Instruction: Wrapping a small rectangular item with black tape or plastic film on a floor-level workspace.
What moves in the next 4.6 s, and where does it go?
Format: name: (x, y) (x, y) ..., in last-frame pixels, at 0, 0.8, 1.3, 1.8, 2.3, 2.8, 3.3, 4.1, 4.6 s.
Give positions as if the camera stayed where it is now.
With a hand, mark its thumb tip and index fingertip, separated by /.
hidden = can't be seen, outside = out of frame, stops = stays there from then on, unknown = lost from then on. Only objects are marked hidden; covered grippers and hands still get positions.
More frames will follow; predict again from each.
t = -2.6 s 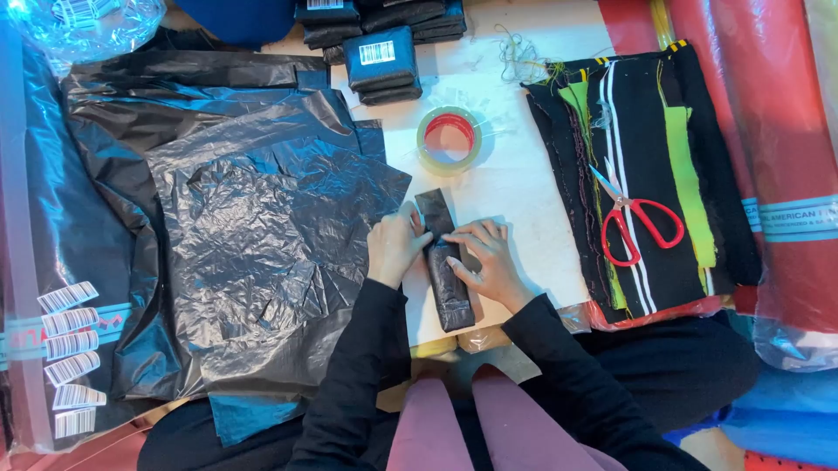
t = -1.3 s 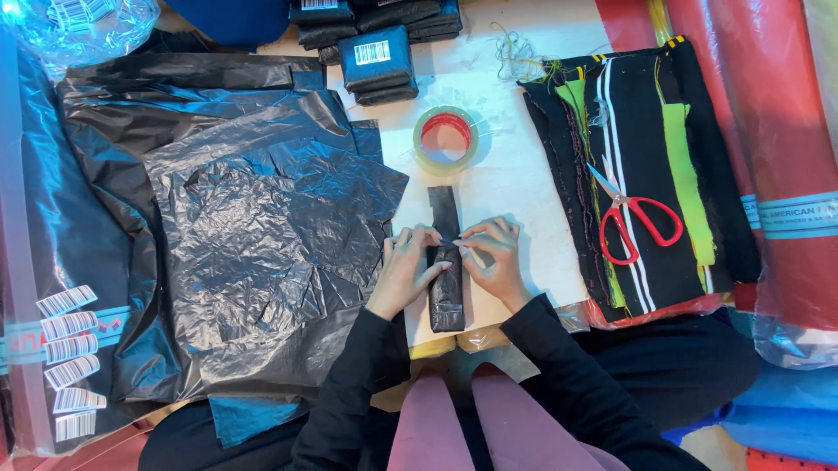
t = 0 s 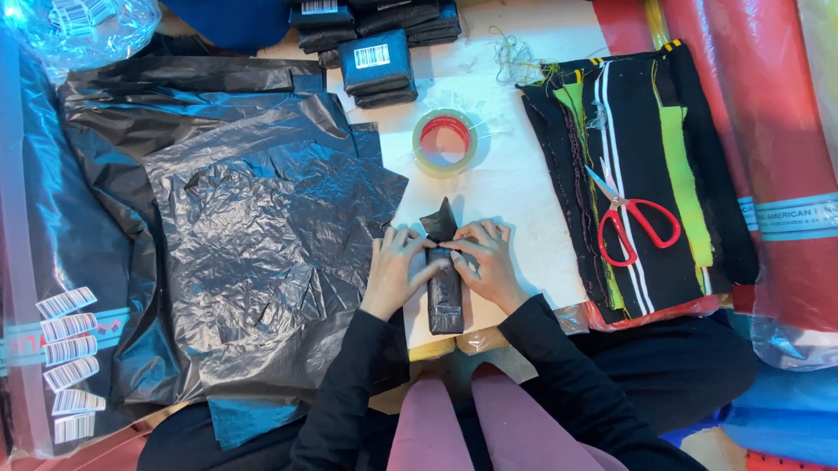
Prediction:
left hand: (441, 267)/(433, 249) (424, 229)/(415, 229) (424, 232)/(412, 246) (421, 241)/(415, 242) (434, 238)/(422, 239) (452, 277)/(442, 252) (447, 273)/(437, 236) (429, 239)/(426, 209) (426, 241)/(421, 203)
right hand: (453, 248)/(443, 251) (449, 251)/(438, 251) (448, 250)/(437, 250) (450, 253)/(442, 249) (462, 238)/(461, 248) (466, 239)/(465, 251) (455, 253)/(449, 254) (460, 250)/(455, 248) (452, 251)/(446, 251)

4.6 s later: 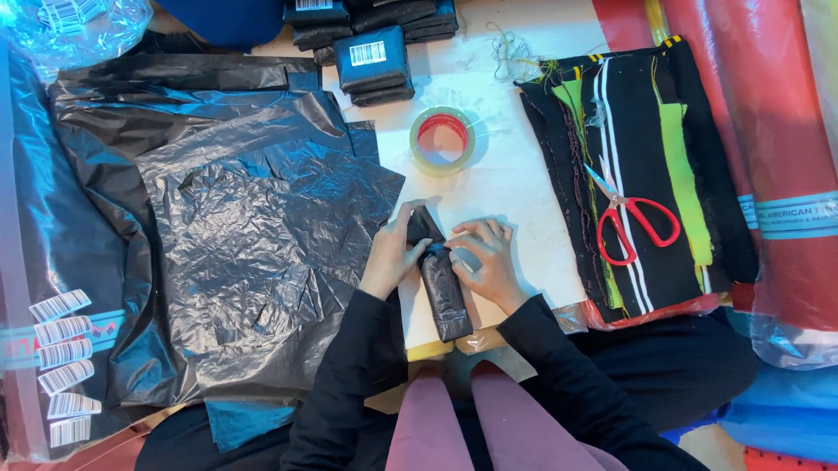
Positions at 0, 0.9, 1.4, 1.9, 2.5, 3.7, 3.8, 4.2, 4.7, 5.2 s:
left hand: (426, 241)/(420, 203) (435, 266)/(422, 256) (437, 264)/(425, 259) (438, 265)/(426, 258) (440, 247)/(434, 233) (439, 243)/(420, 227) (435, 240)/(416, 225) (429, 240)/(411, 227) (431, 242)/(421, 225) (444, 241)/(421, 249)
right hand: (452, 251)/(446, 251) (441, 258)/(444, 254) (442, 260)/(440, 250) (456, 252)/(454, 251) (446, 249)/(446, 245) (445, 253)/(446, 234) (445, 256)/(451, 241) (446, 256)/(448, 238) (445, 257)/(448, 243) (442, 255)/(444, 244)

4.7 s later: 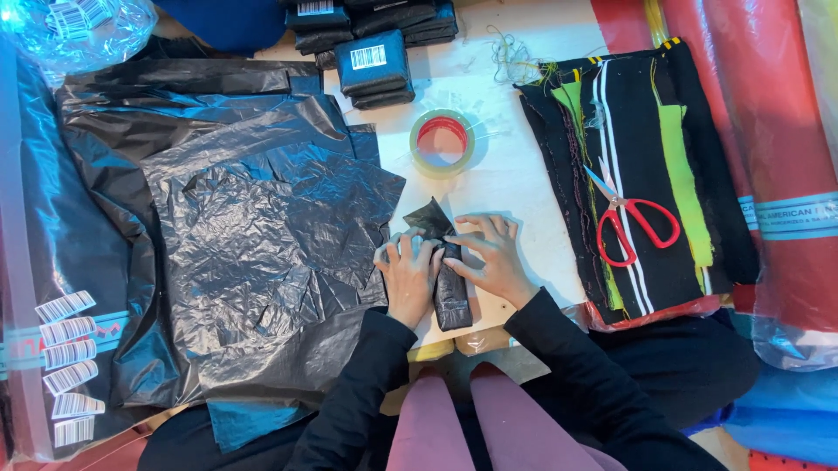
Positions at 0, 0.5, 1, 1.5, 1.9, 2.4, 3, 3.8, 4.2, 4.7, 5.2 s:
left hand: (430, 242)/(420, 226) (443, 242)/(420, 250) (432, 231)/(409, 221) (425, 221)/(414, 221) (428, 218)/(416, 228) (430, 231)/(426, 227) (434, 197)/(421, 199) (431, 227)/(421, 198) (430, 230)/(439, 211) (430, 223)/(438, 215) (425, 235)/(435, 227)
right hand: (444, 258)/(447, 244) (442, 256)/(443, 245) (446, 244)/(443, 248) (452, 229)/(446, 233) (450, 236)/(453, 237) (446, 228)/(443, 220) (445, 229)/(442, 209) (443, 226)/(435, 197) (442, 226)/(439, 192) (442, 224)/(433, 195) (442, 231)/(430, 210)

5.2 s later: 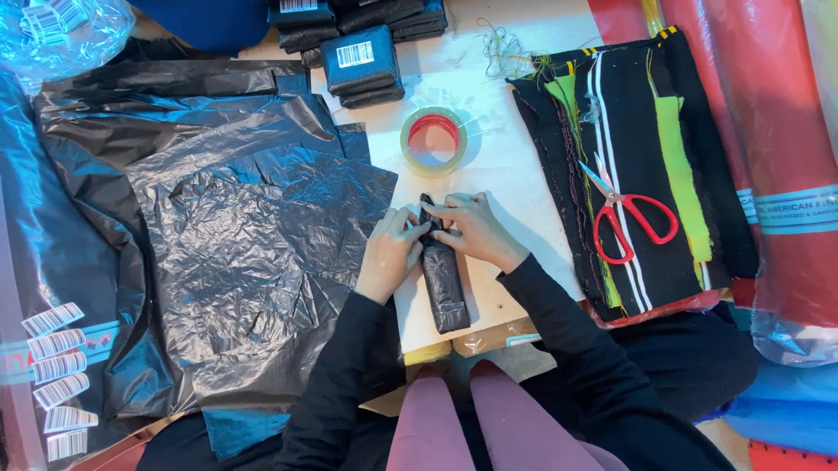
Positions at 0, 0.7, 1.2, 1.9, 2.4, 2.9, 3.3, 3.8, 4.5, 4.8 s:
left hand: (418, 237)/(427, 230) (423, 228)/(415, 228) (420, 238)/(414, 228) (420, 226)/(411, 227) (427, 197)/(413, 204) (426, 195)/(414, 204) (420, 239)/(404, 245) (423, 232)/(413, 238) (421, 227)/(412, 236) (419, 238)/(418, 239)
right hand: (435, 233)/(423, 212) (433, 219)/(429, 192) (438, 220)/(433, 191) (432, 225)/(437, 210) (429, 228)/(437, 218) (437, 229)/(432, 228) (434, 227)/(428, 227) (428, 208)/(432, 220) (418, 215)/(428, 219) (422, 209)/(429, 218)

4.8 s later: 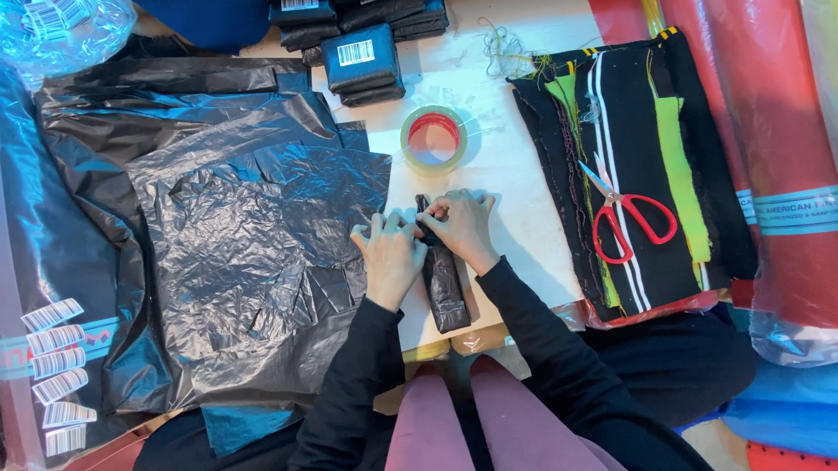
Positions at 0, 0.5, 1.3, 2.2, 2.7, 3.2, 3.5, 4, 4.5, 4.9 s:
left hand: (418, 238)/(417, 240) (420, 236)/(414, 238) (416, 230)/(420, 229) (414, 233)/(415, 228) (415, 228)/(416, 227) (417, 231)/(418, 233) (417, 232)/(416, 232) (413, 232)/(416, 231) (433, 243)/(420, 237) (445, 242)/(429, 246)
right hand: (421, 210)/(428, 218) (423, 208)/(425, 212) (423, 205)/(424, 201) (429, 213)/(430, 220) (432, 217)/(436, 228) (430, 226)/(430, 211) (433, 220)/(436, 217) (430, 226)/(431, 215) (429, 221)/(433, 221) (429, 220)/(441, 222)

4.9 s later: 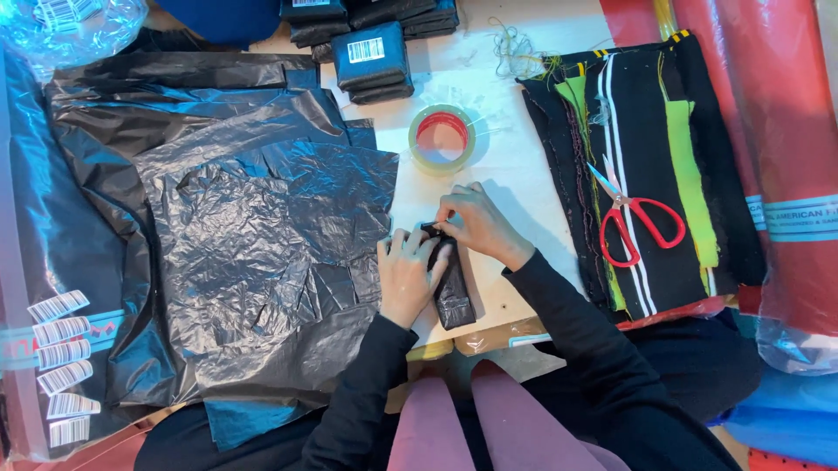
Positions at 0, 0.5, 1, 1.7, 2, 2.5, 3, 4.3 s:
small box wrapped in black plastic: (450, 280) (448, 279) (446, 282) (447, 290) (446, 290) (444, 251) (444, 252) (459, 230)
left hand: (452, 243)/(436, 248) (456, 249)/(443, 241) (447, 251)/(421, 239) (439, 267)/(433, 245) (440, 269)/(439, 255) (439, 221)/(435, 205) (443, 239)/(441, 225) (434, 266)/(433, 233)
right hand: (436, 221)/(448, 223) (444, 221)/(448, 216) (439, 240)/(453, 254) (442, 256)/(455, 269) (446, 270)/(446, 263) (445, 235)/(439, 214) (447, 239)/(447, 215) (450, 234)/(441, 233)

